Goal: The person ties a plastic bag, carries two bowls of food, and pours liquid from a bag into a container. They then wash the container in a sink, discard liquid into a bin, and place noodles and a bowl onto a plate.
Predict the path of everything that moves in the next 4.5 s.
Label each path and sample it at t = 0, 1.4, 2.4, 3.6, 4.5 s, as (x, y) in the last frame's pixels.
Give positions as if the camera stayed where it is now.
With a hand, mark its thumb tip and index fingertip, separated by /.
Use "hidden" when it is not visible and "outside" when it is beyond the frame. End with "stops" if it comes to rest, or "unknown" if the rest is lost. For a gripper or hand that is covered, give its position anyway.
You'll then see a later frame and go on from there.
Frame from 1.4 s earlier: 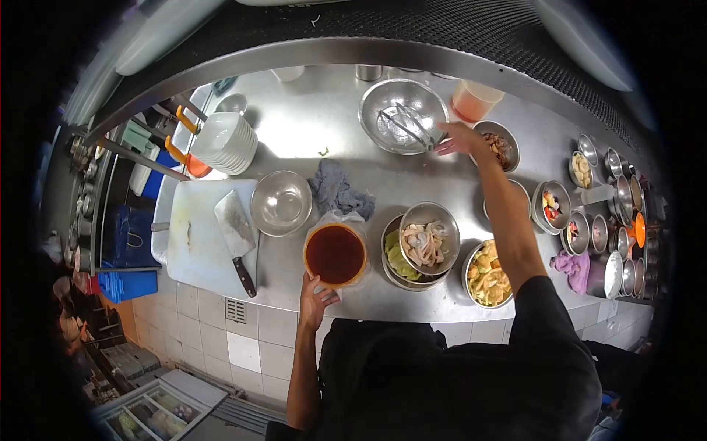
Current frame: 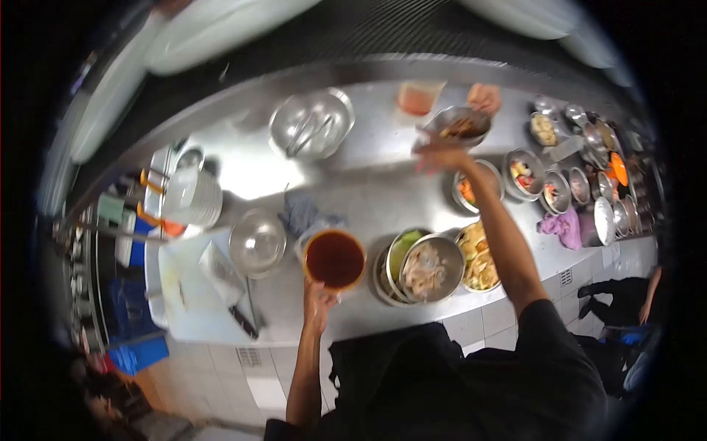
orange tub of red sauce: (334, 259) (376, 188) (391, 149) (387, 118) (386, 122)
sauce-stained clear plastic bag: (314, 234) (363, 216) (376, 206) (286, 230) (135, 293)
grey-blue cloth: (304, 213) (304, 213) (304, 213) (304, 213) (283, 231)
left hand: (321, 284)/(318, 272) (346, 190)/(344, 193) (346, 204)/(355, 199) (262, 267)/(260, 261) (133, 298)/(124, 299)
right hand: (417, 173)/(411, 164) (402, 187)/(405, 176) (420, 153)/(416, 151) (406, 124)/(402, 125) (313, 229)/(313, 220)

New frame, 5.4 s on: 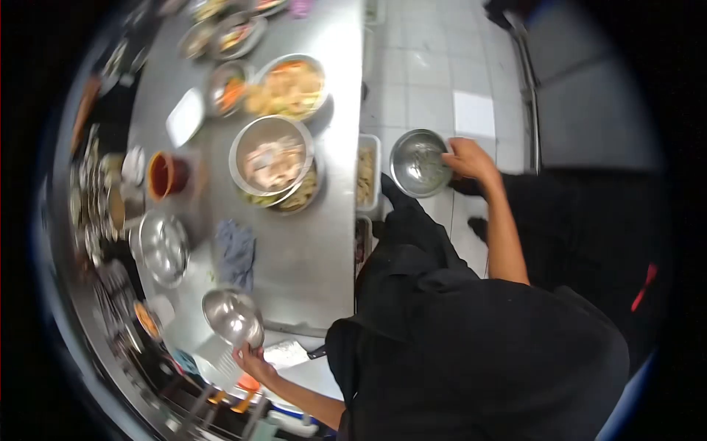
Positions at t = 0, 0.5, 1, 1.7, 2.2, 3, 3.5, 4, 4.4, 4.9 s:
empty steel bowl: (232, 318) (224, 302) (301, 74) hidden hidden hidden hidden hidden hidden hidden
small steel bowl with green scraps: (421, 163) (353, 171) hidden hidden hidden hidden hidden hidden hidden hidden
translucent plastic container: (130, 160) (130, 160) (130, 160) (130, 160) (156, 97) (206, 255) (203, 248) (211, 240) (260, 353) outside
left hand: (242, 343)/(235, 344) (226, 332)/(220, 333) (272, 116)/(253, 112) (142, 86)/(148, 103) (129, 113)/(131, 116) (208, 294)/(211, 290) (204, 287)/(208, 284) (209, 273)/(213, 274) (281, 385)/(280, 383) outside
right hand: (439, 157)/(444, 153) (361, 185)/(365, 188) (346, 35)/(333, 25) outside (217, 16)/(216, 20) (165, 184)/(175, 166) (173, 170)/(175, 170) (183, 172)/(183, 174) (206, 281)/(201, 285) outside

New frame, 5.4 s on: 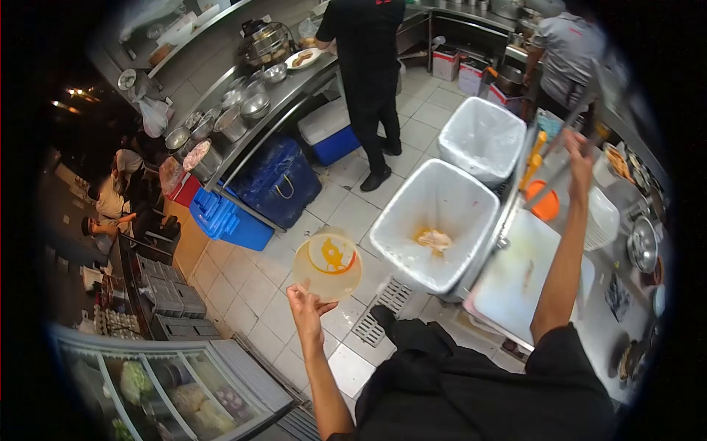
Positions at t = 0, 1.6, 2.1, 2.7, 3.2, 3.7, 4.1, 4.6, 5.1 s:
translucent plastic container: (327, 266) (440, 19) (404, 1) (377, 8) (375, 14) (377, 14) (381, 3) stops
chrome faucet handle: hidden hidden outside (366, 2) stops
left hand: (312, 293)/(305, 289) (437, 21)/(433, 21) (401, 3)/(396, 4) (375, 11)/(370, 12) (369, 14)/(366, 16) (373, 14)/(370, 18) (373, 3)/(373, 8) (367, 5)/(370, 10) (366, 10)/(371, 11)
right hand: (566, 138)/(577, 139) (503, 47)/(510, 54) outside (371, 6)/(369, 6) (381, 17)/(381, 18) (381, 16)/(380, 16) outside/(375, 1) outside (375, 4)/(374, 8)

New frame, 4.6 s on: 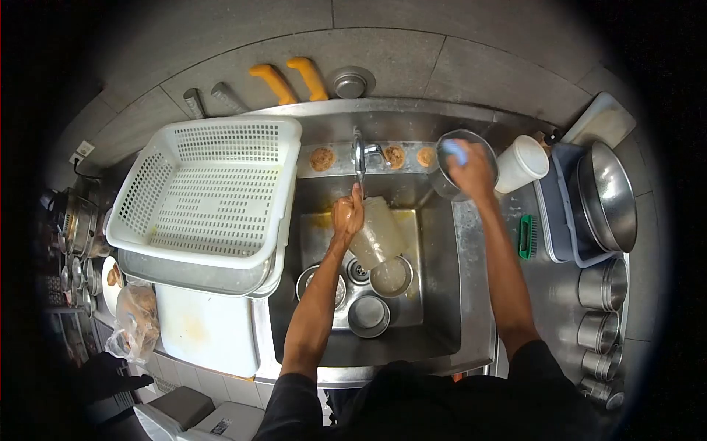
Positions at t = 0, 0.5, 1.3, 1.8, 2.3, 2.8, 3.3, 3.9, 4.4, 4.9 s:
translucent plastic container: (374, 232) (374, 242) (386, 226) (369, 228) (351, 212) (391, 221) (369, 231) (365, 226) (349, 209) (353, 247)
blue sponge: (454, 151) (407, 217) (364, 221) (382, 220) (397, 219) (331, 191) (412, 219) (379, 226) (344, 234) (394, 219)
left hand: (359, 185)/(356, 206) (335, 200)/(354, 210) (366, 221)/(371, 220) (331, 227)/(341, 225) (343, 231)/(351, 225) (336, 208)/(342, 205) (365, 239)/(345, 238) (351, 222)/(349, 215) (332, 215)/(317, 207) (327, 249)/(340, 240)
right hand: (444, 162)/(446, 149) (392, 199)/(385, 200) (368, 226)/(367, 201) (400, 217)/(394, 211) (389, 210)/(379, 205) (352, 184)/(345, 190) (408, 217)/(419, 212) (351, 237)/(345, 232) (340, 244)/(333, 228) (377, 224)/(378, 216)

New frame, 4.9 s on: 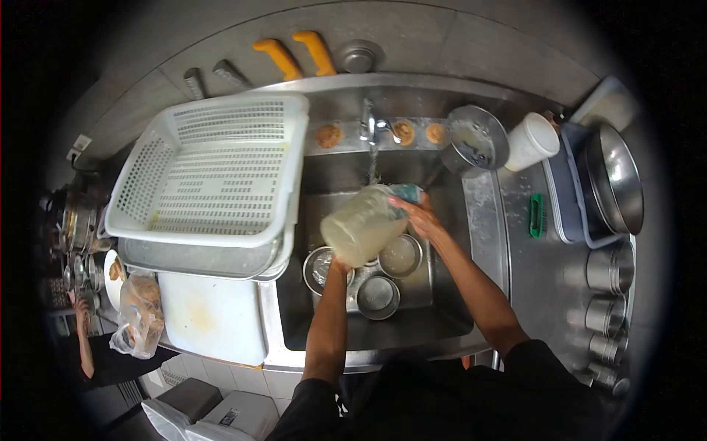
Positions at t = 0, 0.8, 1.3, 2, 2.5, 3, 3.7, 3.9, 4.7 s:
translucent plastic container: (363, 225) (370, 221) (371, 215) (362, 202) (370, 204) (361, 201) (355, 254) (351, 285) (166, 438)
blue sponge: (404, 196) (472, 142) (472, 142) (472, 142) (472, 142) (472, 142) (472, 142) (472, 142) hidden
left hand: (336, 228)/(349, 219) (372, 185)/(370, 176) (356, 203)/(351, 186) (333, 194)/(349, 191) (388, 165)/(385, 163) (323, 216)/(326, 211) (374, 268)/(350, 230) (369, 317)/(352, 271) outside
right hand: (389, 200)/(389, 192) (348, 176)/(341, 164) (380, 228)/(382, 226) (388, 171)/(380, 177) (394, 201)/(390, 202) (370, 213)/(365, 212) (386, 138)/(388, 138) (388, 135)/(374, 139) (213, 373)/(223, 374)

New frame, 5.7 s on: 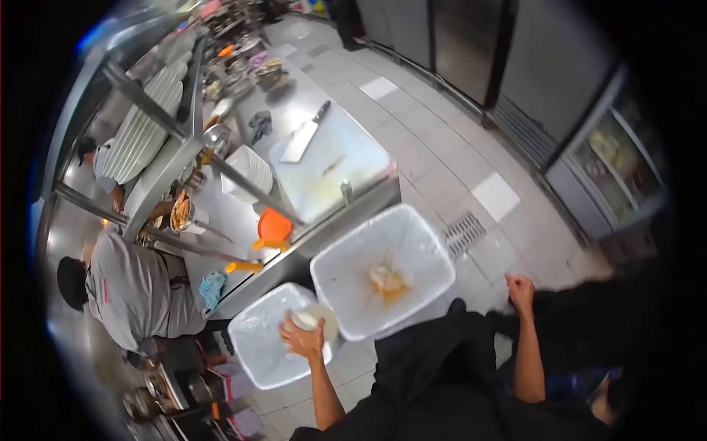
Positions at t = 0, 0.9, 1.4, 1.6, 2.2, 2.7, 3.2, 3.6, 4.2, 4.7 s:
translucent plastic container: (313, 326) (308, 121) (276, 112) stops
left hand: (332, 326)/(300, 315) (305, 116)/(294, 127) (241, 92)/(239, 98) (223, 105)/(223, 112) (219, 117)/(223, 125) (218, 113)/(223, 117) (222, 117)/(226, 122) stops
right hand: (506, 277)/(512, 286) (333, 84)/(330, 81) (279, 80)/(273, 84) (225, 97)/(219, 100) (216, 116)/(214, 119) (212, 117)/(211, 119) (217, 116)/(215, 119) stops

